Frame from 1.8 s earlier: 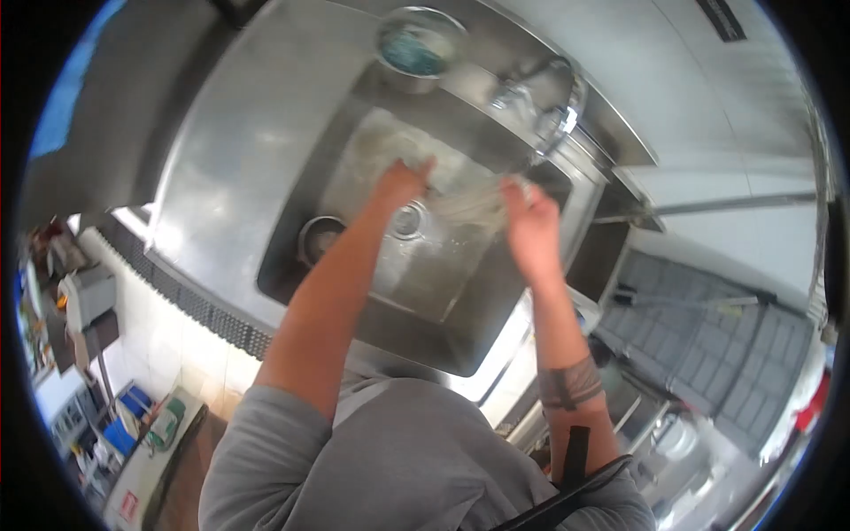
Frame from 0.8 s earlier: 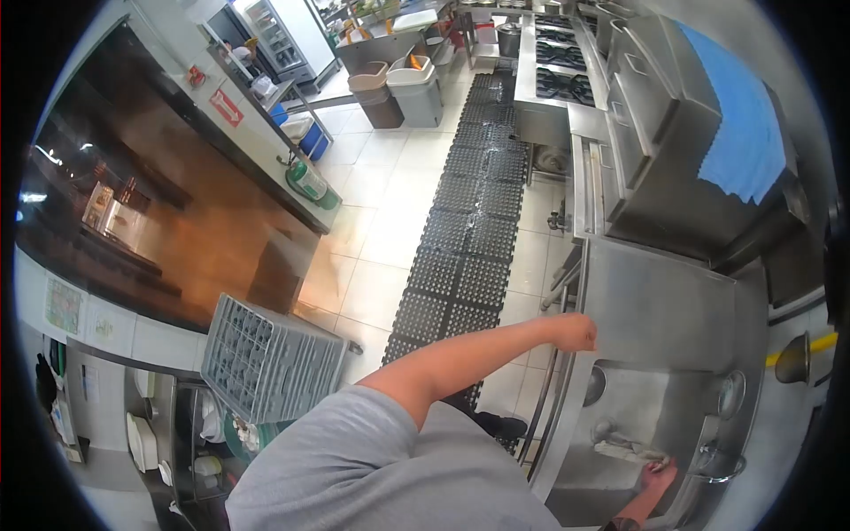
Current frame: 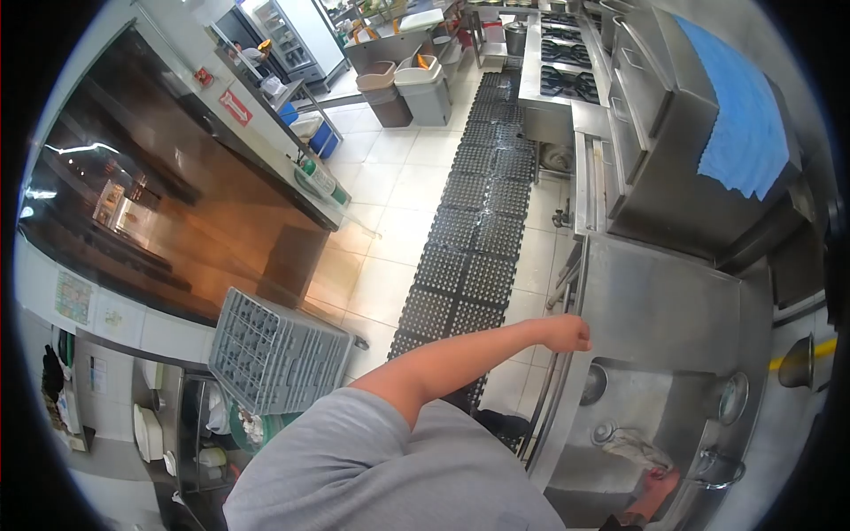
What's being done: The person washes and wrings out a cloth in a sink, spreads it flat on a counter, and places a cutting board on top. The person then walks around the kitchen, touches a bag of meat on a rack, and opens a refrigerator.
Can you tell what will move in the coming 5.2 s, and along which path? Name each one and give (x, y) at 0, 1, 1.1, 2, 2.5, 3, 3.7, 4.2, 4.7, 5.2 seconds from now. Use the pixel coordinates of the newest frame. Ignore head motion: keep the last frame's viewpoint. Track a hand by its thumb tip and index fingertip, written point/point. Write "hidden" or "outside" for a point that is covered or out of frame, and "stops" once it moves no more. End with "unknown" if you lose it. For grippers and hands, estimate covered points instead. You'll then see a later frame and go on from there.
off-white cloth: (637, 450) (645, 462) (649, 459) (660, 473) (683, 480) (675, 483) (685, 469) (679, 467) (676, 468) (689, 478)
left hand: (588, 347)/(582, 342) (615, 387)/(607, 380) (614, 390)/(607, 383) (652, 423)/(644, 416) (670, 491)/(683, 484) (661, 470)/(677, 459) (661, 499)/(676, 502) (695, 450)/(695, 452) (688, 452)/(687, 462) (699, 480)/(697, 480)
right hand: (678, 465)/(670, 465) (668, 463)/(668, 465) (666, 465)/(671, 467) (680, 486)/(683, 489) (699, 476)/(686, 482) (699, 494)/(684, 501) (676, 499)/(675, 482) (687, 479)/(686, 466) (677, 481)/(679, 463) (690, 485)/(688, 469)

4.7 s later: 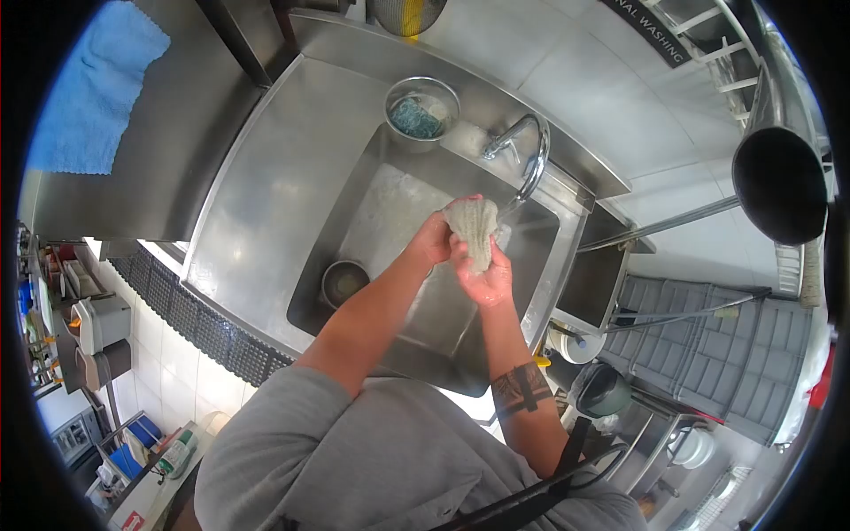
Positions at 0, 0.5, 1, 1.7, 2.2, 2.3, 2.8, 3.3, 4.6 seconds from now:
off-white cloth: (473, 227) (492, 222) (486, 220) (507, 172) (503, 214) (501, 212) (491, 228) (481, 205) (507, 223)
left hand: (458, 202)/(479, 199) (507, 204)/(509, 202) (490, 212)/(489, 209) (471, 186)/(514, 187) (516, 189)/(526, 184) (521, 197)/(527, 187) (498, 227)/(493, 213) (509, 226)/(515, 214) (528, 193)/(534, 184)
right hand: (490, 238)/(463, 227) (502, 228)/(475, 222) (463, 236)/(462, 240) (512, 175)/(499, 171) (521, 216)/(491, 210) (499, 214)/(482, 210) (463, 258)/(473, 248) (466, 200)/(461, 204) (507, 220)/(491, 218)

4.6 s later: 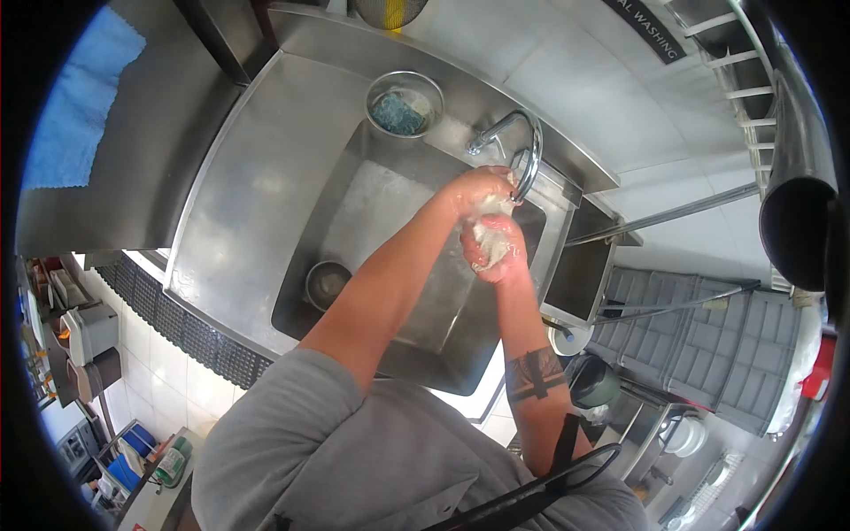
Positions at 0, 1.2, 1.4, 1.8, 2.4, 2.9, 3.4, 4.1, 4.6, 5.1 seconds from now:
off-white cloth: (494, 222) (493, 187) (491, 201) (495, 222) (472, 217) (474, 216) (482, 220) (470, 216) (493, 246) (475, 229)
left hand: (516, 190)/(521, 180) (463, 193)/(513, 204) (453, 176)/(487, 176) (519, 193)/(519, 190) (482, 184)/(477, 188) (464, 171)/(508, 177) (499, 204)/(497, 205) (470, 215)/(464, 231) (486, 240)/(471, 241) (458, 236)/(462, 237)
right hand: (494, 220)/(478, 217) (497, 179)/(493, 173) (517, 204)/(505, 182) (495, 218)/(483, 211) (456, 237)/(470, 221) (496, 204)/(464, 193) (462, 227)/(461, 225) (470, 234)/(476, 224) (486, 252)/(488, 245) (490, 247)/(489, 232)

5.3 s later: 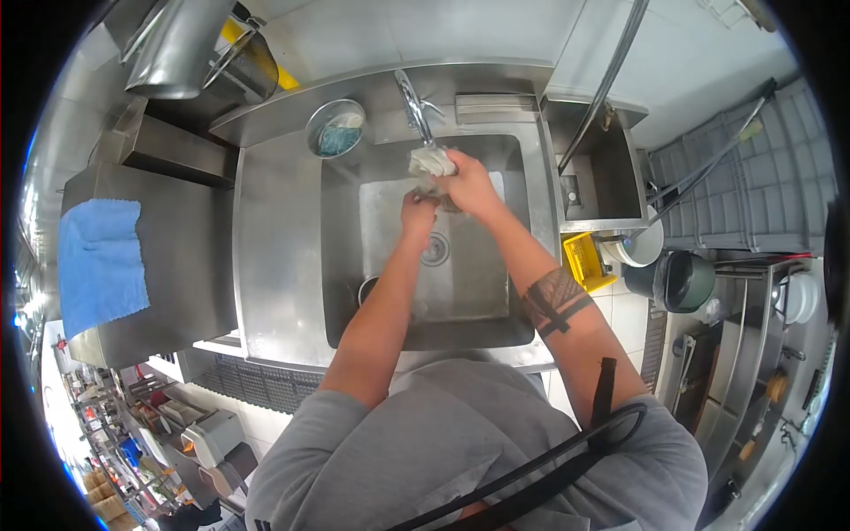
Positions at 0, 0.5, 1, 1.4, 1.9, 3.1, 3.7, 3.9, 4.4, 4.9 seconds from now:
off-white cloth: (430, 170) (464, 173) (452, 206) (448, 192) (436, 179) (451, 145) (447, 147) (444, 161) (436, 172) (440, 170)
left hand: (439, 197)/(427, 191) (451, 178)/(448, 162) (452, 202)/(455, 179) (447, 172)/(454, 164) (421, 164)/(452, 148) (432, 165)/(456, 164) (419, 159)/(444, 160) (416, 150)/(448, 138) (455, 153)/(450, 148) (413, 147)/(426, 148)
right hand: (434, 178)/(437, 162) (485, 141)/(475, 140) (464, 173)/(447, 181) (455, 195)/(432, 186) (446, 173)/(430, 169) (432, 147)/(429, 152) (434, 159)/(443, 155) (446, 152)/(433, 147) (422, 188)/(426, 183) (427, 167)/(416, 165)

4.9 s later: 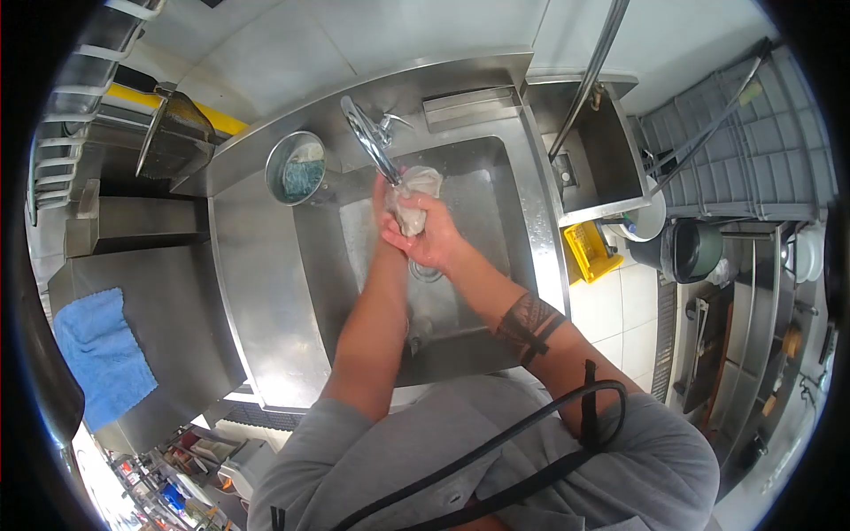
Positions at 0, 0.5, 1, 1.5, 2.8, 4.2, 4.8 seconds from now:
off-white cloth: (417, 196) (418, 200) (420, 220) (403, 202) (406, 196) (431, 254) (448, 256)
left hand: (383, 173)/(398, 170) (409, 160)/(408, 156) (424, 189)/(412, 193) (389, 196)/(413, 181) (384, 187)/(411, 160) (445, 234)/(442, 233) (413, 119)/(414, 122)
right hand: (401, 201)/(389, 199) (421, 190)/(408, 185) (418, 236)/(423, 228) (408, 186)/(388, 181) (419, 177)/(377, 181) (420, 275)/(424, 273) (449, 286)/(454, 283)

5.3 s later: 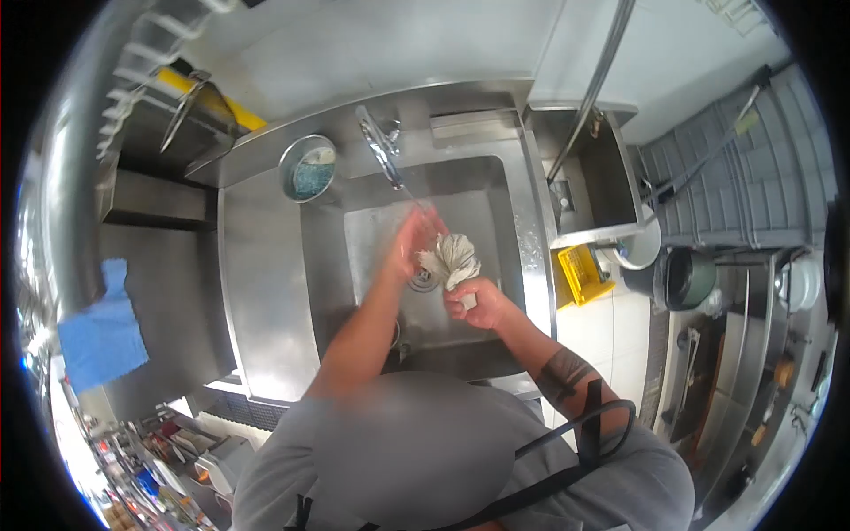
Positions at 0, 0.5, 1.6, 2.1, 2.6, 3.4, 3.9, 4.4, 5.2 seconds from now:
off-white cloth: (454, 264) (410, 312) (315, 366) (268, 448) (246, 436) (203, 448) (193, 513) stops
left hand: (414, 214)/(437, 212) (431, 290)/(420, 273) (326, 463)/(328, 460) (355, 507)/(362, 506) (330, 516)/(337, 514) (271, 513)/(276, 513) (193, 514)/(195, 513) (190, 520)/(189, 514) (191, 520)/(187, 512)
right hand: (455, 292)/(452, 293) (410, 342)/(406, 341) (332, 381)/(332, 375) (281, 454)/(278, 449) (246, 438)/(245, 431) (207, 453)/(206, 447) (195, 514)/(192, 509) (188, 519)/(184, 512) (180, 508)/(180, 509)

